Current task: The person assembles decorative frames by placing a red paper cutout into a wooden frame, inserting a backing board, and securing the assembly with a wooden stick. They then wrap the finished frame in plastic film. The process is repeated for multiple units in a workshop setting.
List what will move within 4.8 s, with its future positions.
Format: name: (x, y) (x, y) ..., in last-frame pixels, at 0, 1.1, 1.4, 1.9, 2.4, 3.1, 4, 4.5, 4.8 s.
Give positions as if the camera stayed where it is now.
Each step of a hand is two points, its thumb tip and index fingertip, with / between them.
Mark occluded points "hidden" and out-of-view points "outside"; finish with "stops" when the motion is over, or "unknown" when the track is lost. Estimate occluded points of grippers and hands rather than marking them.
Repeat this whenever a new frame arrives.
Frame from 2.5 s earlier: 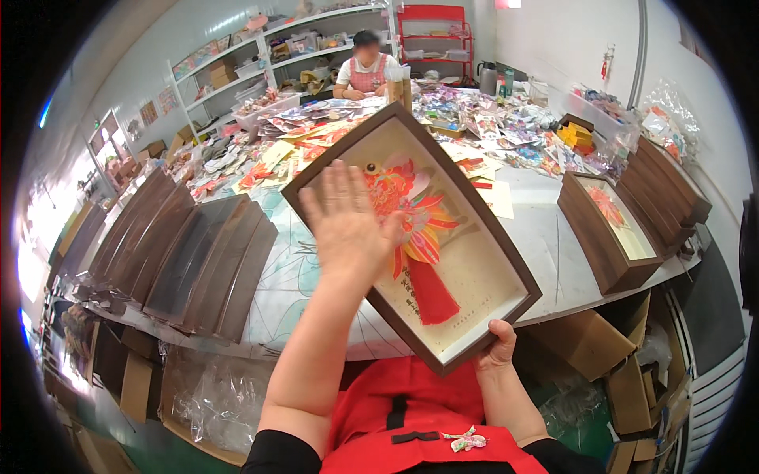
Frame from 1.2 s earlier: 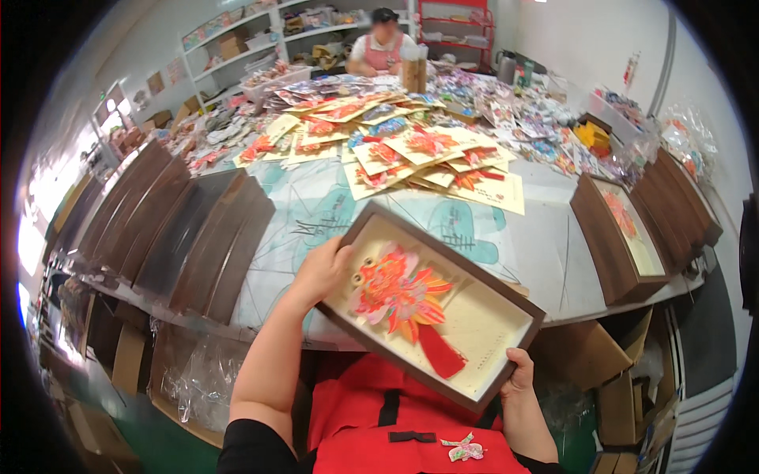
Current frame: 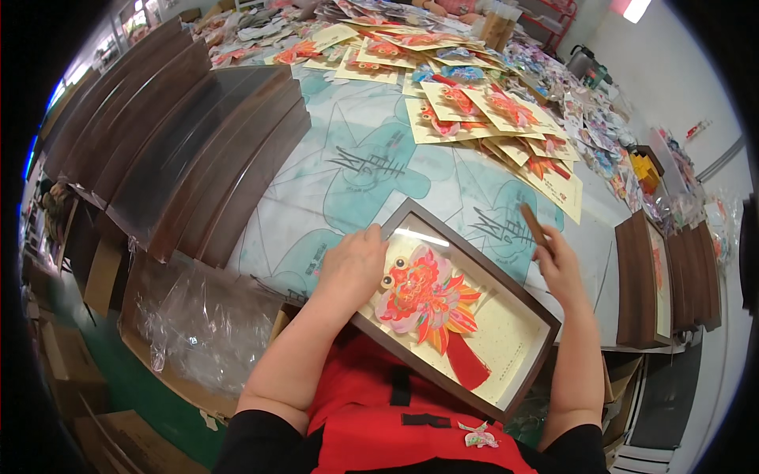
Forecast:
flat wooden stick: (536, 230) (435, 238) stops
right hand: (540, 246)/(537, 234) (447, 245)/(434, 225) (447, 244)/(433, 224) (446, 244)/(434, 226) (444, 242)/(434, 226) (446, 243)/(435, 226) (443, 255)/(422, 231) (447, 257)/(424, 229) (440, 250)/(426, 232)

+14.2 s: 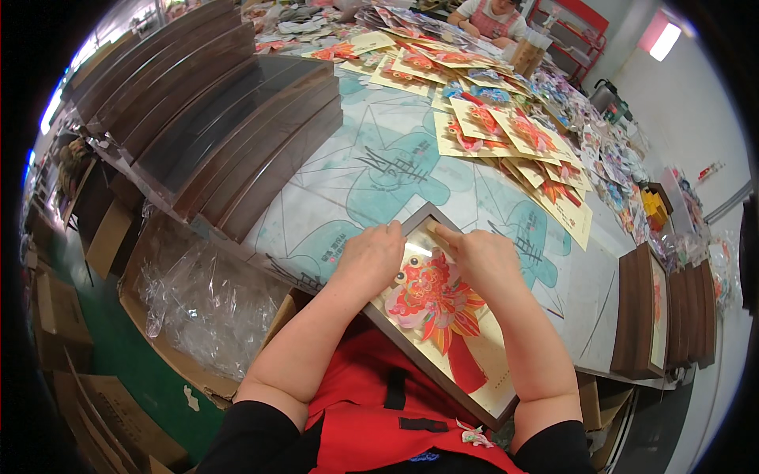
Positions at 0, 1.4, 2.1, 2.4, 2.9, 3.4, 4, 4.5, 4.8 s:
wooden frame with red goldfish cutout: hidden (446, 316) (444, 317) (445, 317) (450, 318) (457, 322) (487, 324) (596, 303) (668, 322)
flat wooden stick: (448, 241) (450, 245) (523, 265) stops
right hand: (461, 259)/(445, 233) (467, 246)/(453, 231) (431, 255)/(434, 222) (423, 262)/(420, 229) (555, 362)/(552, 367) (529, 376)/(505, 353) (536, 404)/(524, 370) (615, 398)/(606, 368) (673, 387)/(670, 369)

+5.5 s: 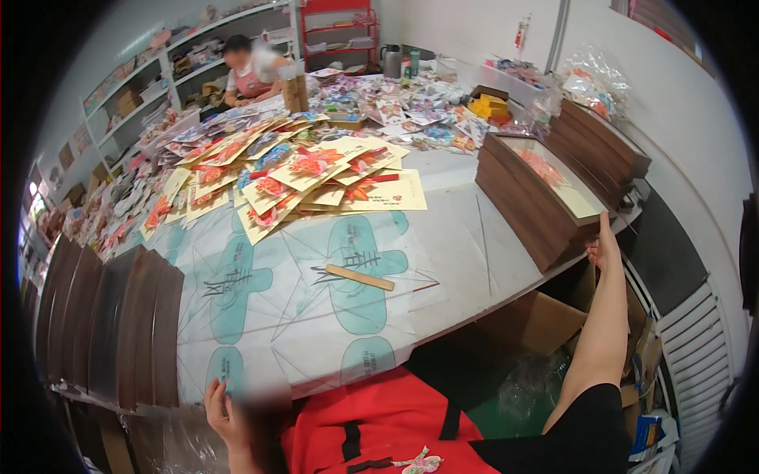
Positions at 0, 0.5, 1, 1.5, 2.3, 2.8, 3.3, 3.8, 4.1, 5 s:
plastic-wrapped wooden frame with black backing: (116, 322) (116, 322) (116, 322) (123, 340) (213, 320) (278, 332) (277, 333) (296, 332) stops
long thin metal rod: (485, 245) (485, 245) (485, 245) (485, 245) (485, 245) (485, 245) (467, 247) (440, 250) (375, 284) (349, 287)
left hand: (225, 399)/(222, 384) (216, 402)/(212, 388) (148, 403)/(114, 402) (165, 396)/(145, 381) (199, 405)/(169, 405) (268, 416)/(247, 411) (230, 417)/(213, 404) (235, 395)/(221, 382) (267, 379)/(252, 357) (257, 380)/(241, 355)
right hand: (604, 211)/(592, 233) (554, 242)/(590, 235) (566, 249)/(585, 248) (520, 287)/(524, 275) (434, 291)/(436, 275) (494, 277)/(502, 276) (520, 262)/(522, 263) (393, 297)/(391, 298) (318, 351)/(317, 356) (289, 366)/(292, 368)

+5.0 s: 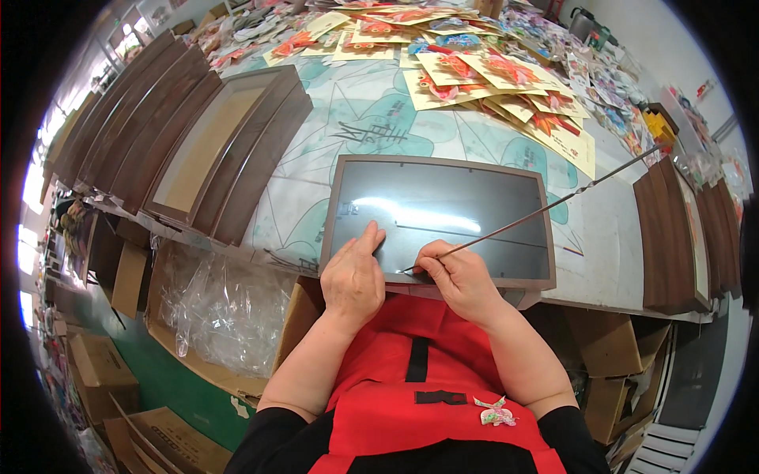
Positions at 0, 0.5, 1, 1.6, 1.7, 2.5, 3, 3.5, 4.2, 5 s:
long thin metal rod: (540, 211) (569, 219) (575, 245) (531, 211) (533, 210) (573, 215) (615, 245) (633, 247) (642, 270) (642, 270)
left hand: (369, 256)/(371, 220) (368, 259)/(370, 221) (367, 259)/(370, 221) (358, 255)/(361, 222) (358, 255)/(361, 222) (357, 256)/(364, 222) (357, 257)/(365, 223) (362, 260)/(376, 233) (366, 262)/(380, 240) (462, 273)/(479, 251)
right hand: (425, 259)/(424, 262) (452, 263)/(451, 267) (460, 265)/(457, 269) (400, 261)/(400, 263) (400, 261)/(399, 261) (451, 262)/(449, 264) (518, 266)/(512, 271) (603, 277)/(601, 277) (493, 291)/(500, 270) (484, 286)/(499, 259)

